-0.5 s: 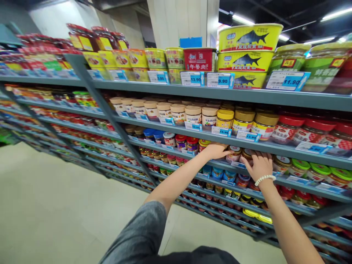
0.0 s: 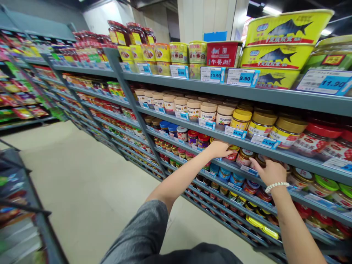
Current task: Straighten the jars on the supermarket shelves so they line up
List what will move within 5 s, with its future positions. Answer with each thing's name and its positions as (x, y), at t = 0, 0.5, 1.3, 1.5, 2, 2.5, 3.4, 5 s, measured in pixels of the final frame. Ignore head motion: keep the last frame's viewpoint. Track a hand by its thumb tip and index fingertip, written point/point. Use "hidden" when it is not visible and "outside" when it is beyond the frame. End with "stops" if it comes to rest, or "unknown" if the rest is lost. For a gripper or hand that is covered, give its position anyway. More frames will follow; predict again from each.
left hand: (235, 152)/(231, 144) (221, 144)/(221, 138) (216, 147)/(216, 140) (204, 162)/(209, 151) unknown
right hand: (251, 161)/(259, 158) (245, 160)/(249, 152) (231, 183)/(236, 179) (222, 178)/(225, 172) (222, 171)/(227, 171) (211, 167)/(215, 168) (202, 169)/(205, 166) unknown

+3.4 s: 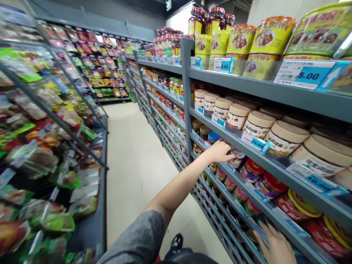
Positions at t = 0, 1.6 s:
left hand: (237, 156)/(238, 149) (217, 141)/(221, 134)

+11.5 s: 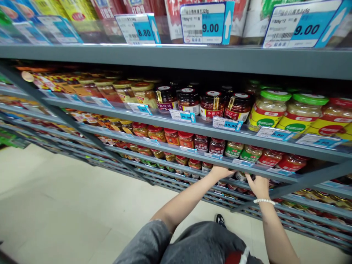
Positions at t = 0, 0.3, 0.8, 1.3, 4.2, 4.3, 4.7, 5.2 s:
left hand: (237, 169)/(233, 162) (236, 172)/(234, 164) (236, 173)/(233, 163) (229, 171)/(231, 165) (143, 234)/(145, 227) (145, 223)/(147, 215) (169, 153)/(170, 148) unknown
right hand: (246, 173)/(252, 171) (246, 173)/(251, 171) (245, 174)/(250, 170) (245, 176)/(252, 173) (179, 158)/(184, 151) (179, 158)/(184, 151) (177, 157)/(182, 150) (174, 156)/(180, 155)

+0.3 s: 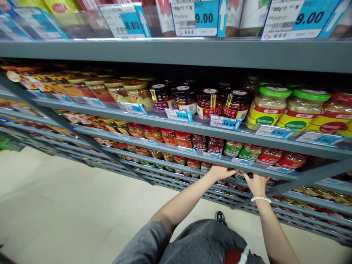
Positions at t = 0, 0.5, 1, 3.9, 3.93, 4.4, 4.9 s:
left hand: (236, 171)/(233, 162) (235, 171)/(232, 162) (229, 170)/(230, 164) (143, 235)/(145, 227) (145, 224)/(147, 216) (167, 153)/(168, 148) unknown
right hand: (245, 172)/(250, 170) (244, 173)/(249, 168) (244, 175)/(251, 171) (178, 158)/(182, 151) (177, 158)/(182, 151) (175, 157)/(181, 150) (172, 156)/(178, 155)

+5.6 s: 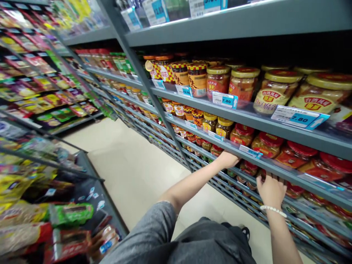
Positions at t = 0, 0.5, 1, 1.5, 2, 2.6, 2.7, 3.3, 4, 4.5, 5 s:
left hand: (241, 159)/(242, 155) (238, 157)/(236, 148) (234, 159)/(232, 151) (217, 151)/(216, 145) (219, 154)/(217, 143) (217, 149)/(216, 144) (211, 143)/(212, 140) (210, 143)/(210, 134) (211, 146)/(210, 138) (218, 150)/(217, 144) (225, 154)/(219, 146)
right hand: (261, 177)/(266, 176) (258, 178)/(268, 173) (257, 179)/(267, 171) (239, 166)/(249, 162) (230, 160)/(238, 152) stops

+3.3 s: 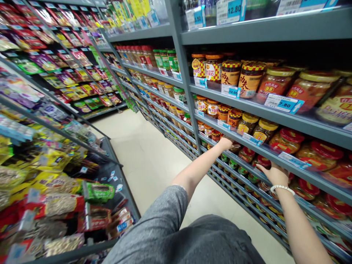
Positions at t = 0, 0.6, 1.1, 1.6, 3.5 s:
left hand: (237, 145)/(237, 136) (238, 149)/(237, 140) (246, 153)/(244, 147) (255, 158)/(248, 149) (221, 113)/(226, 108)
right hand: (258, 165)/(271, 161) (258, 166)/(270, 160) (259, 166)/(270, 160) (258, 166)/(270, 161) (257, 170)/(265, 166)

